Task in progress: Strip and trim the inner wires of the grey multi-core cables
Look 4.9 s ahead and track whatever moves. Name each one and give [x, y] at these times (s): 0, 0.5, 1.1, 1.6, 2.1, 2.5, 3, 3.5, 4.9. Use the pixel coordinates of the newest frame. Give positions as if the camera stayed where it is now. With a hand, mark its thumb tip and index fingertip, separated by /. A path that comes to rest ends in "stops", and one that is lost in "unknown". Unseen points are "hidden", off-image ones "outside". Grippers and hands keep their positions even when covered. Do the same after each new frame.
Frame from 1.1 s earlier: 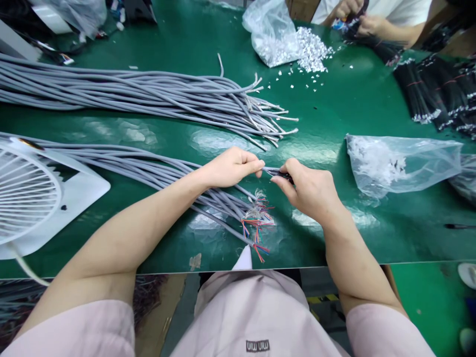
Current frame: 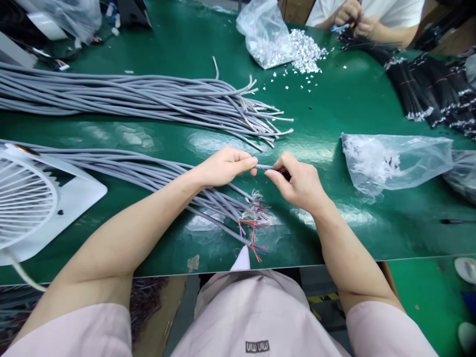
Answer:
black thread snips: [281, 173] [281, 173] [278, 174] [283, 174] [274, 185] [269, 186] [266, 169] [270, 163] [296, 180]
grey multi-core cable: [259, 166] [260, 166] [259, 169] [258, 170] [259, 181] [258, 182] [260, 183] [257, 154] [265, 171]
left hand: [264, 161]/[254, 177] [262, 162]/[254, 177] [263, 166]/[255, 180] [263, 166]/[252, 181] [266, 180]/[252, 192] [266, 179]/[250, 192] [262, 182]/[251, 190] [257, 151]/[253, 160] [250, 168]/[256, 170]
right hand: [267, 173]/[273, 173] [268, 174]/[276, 172] [265, 175]/[274, 173] [269, 176]/[277, 176] [270, 188]/[263, 187] [268, 189]/[264, 186] [262, 181]/[264, 187] [255, 160]/[253, 168] [279, 191]/[271, 198]

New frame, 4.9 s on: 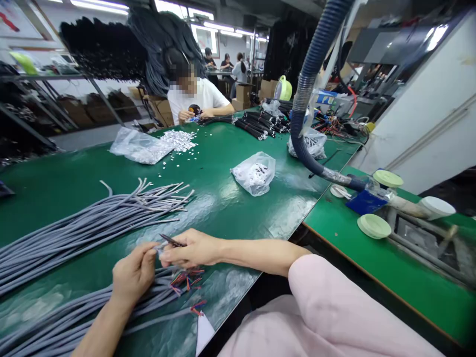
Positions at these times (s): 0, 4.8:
grey multi-core cable: [158, 248] [168, 243]
left hand: [153, 251]/[163, 247] [166, 246]/[168, 245]

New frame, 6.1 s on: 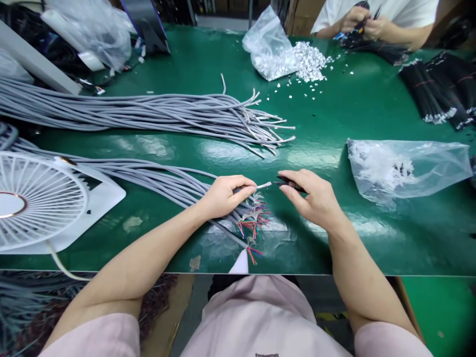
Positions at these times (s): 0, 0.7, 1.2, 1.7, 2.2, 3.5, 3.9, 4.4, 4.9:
black thread snips: [290, 183] [282, 191] stops
grey multi-core cable: [259, 186] [253, 176] [254, 203] [255, 203] [255, 199] [258, 180] [258, 182] stops
thin metal pick: hidden hidden hidden hidden [241, 151] [283, 180] stops
left hand: [255, 189]/[257, 190] [246, 176]/[247, 181] [252, 203]/[251, 204] [252, 206]/[251, 206] [251, 202]/[251, 203] [254, 184]/[255, 185] [254, 187]/[255, 187] stops
right hand: [284, 187]/[279, 174] [305, 173]/[298, 169] [255, 149]/[248, 150] [219, 131]/[216, 134] [229, 138]/[225, 131] [301, 184]/[288, 177] [299, 183]/[288, 178] [289, 183]/[281, 182] [288, 183]/[282, 184]

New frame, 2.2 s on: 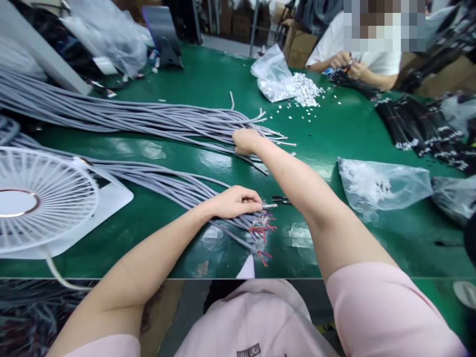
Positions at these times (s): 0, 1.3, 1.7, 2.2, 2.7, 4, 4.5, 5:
grey multi-core cable: [266, 206] [268, 189] [268, 191] [268, 193] [268, 194] [274, 189] [267, 188] [268, 192]
thin metal pick: [248, 162] [290, 191] [289, 191] [285, 192] [287, 192] hidden [295, 190] [285, 193]
left hand: [263, 209]/[261, 211] [265, 193]/[264, 194] [265, 195]/[264, 196] [265, 197]/[265, 198] [266, 197]/[265, 198] [270, 190]/[266, 195] [266, 188]/[259, 197] [265, 194]/[260, 198]
right hand: [238, 149]/[234, 143] [306, 195]/[294, 188] [304, 194]/[293, 189] [295, 193]/[286, 193] [294, 193]/[288, 194] [275, 196]/[273, 200] [305, 192]/[299, 196] [292, 195]/[289, 198]

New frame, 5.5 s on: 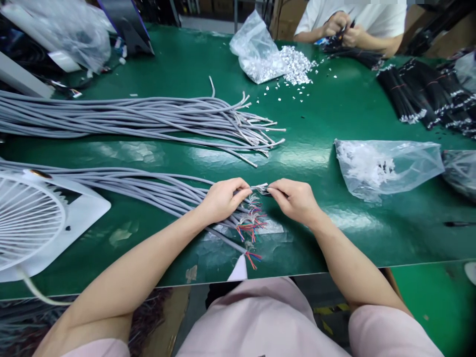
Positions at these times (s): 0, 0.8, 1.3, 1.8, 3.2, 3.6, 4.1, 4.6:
thin metal pick: [267, 187] [277, 184] [271, 187] hidden [267, 188] [277, 181] [268, 189] [267, 193]
left hand: [250, 190]/[249, 195] [252, 187]/[249, 188] [252, 189]/[249, 189] [251, 186]/[250, 184] [248, 190]/[249, 191] [247, 182]/[246, 189] [248, 187]/[246, 193] [248, 188]/[249, 194]
right hand: [271, 189]/[268, 193] [284, 186]/[284, 191] [275, 188]/[274, 193] [274, 197]/[268, 204] [269, 191]/[273, 193] [283, 185]/[287, 189] [274, 191]/[279, 194] [271, 198]/[276, 199]

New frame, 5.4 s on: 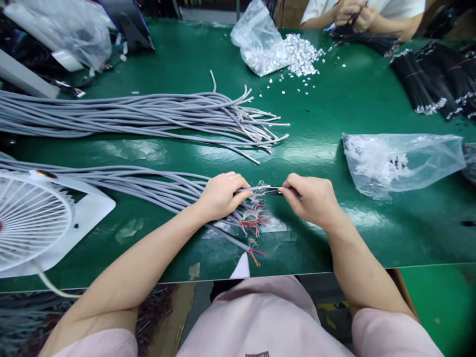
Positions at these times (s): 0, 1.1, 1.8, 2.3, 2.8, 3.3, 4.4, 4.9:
thin metal pick: [274, 187] [322, 200] [275, 176] [271, 183] [271, 184] [270, 185] [267, 190] [272, 186]
left hand: [252, 192]/[247, 192] [254, 198]/[254, 193] [254, 186]/[253, 186] [253, 187]/[255, 187] [250, 187]/[255, 187] [251, 190]/[255, 190] stops
right hand: [283, 189]/[286, 193] [344, 208]/[325, 200] [284, 177]/[288, 179] [278, 184]/[282, 186] [276, 185]/[282, 188] [276, 186]/[281, 189] [268, 192]/[278, 193] [279, 188]/[286, 191]

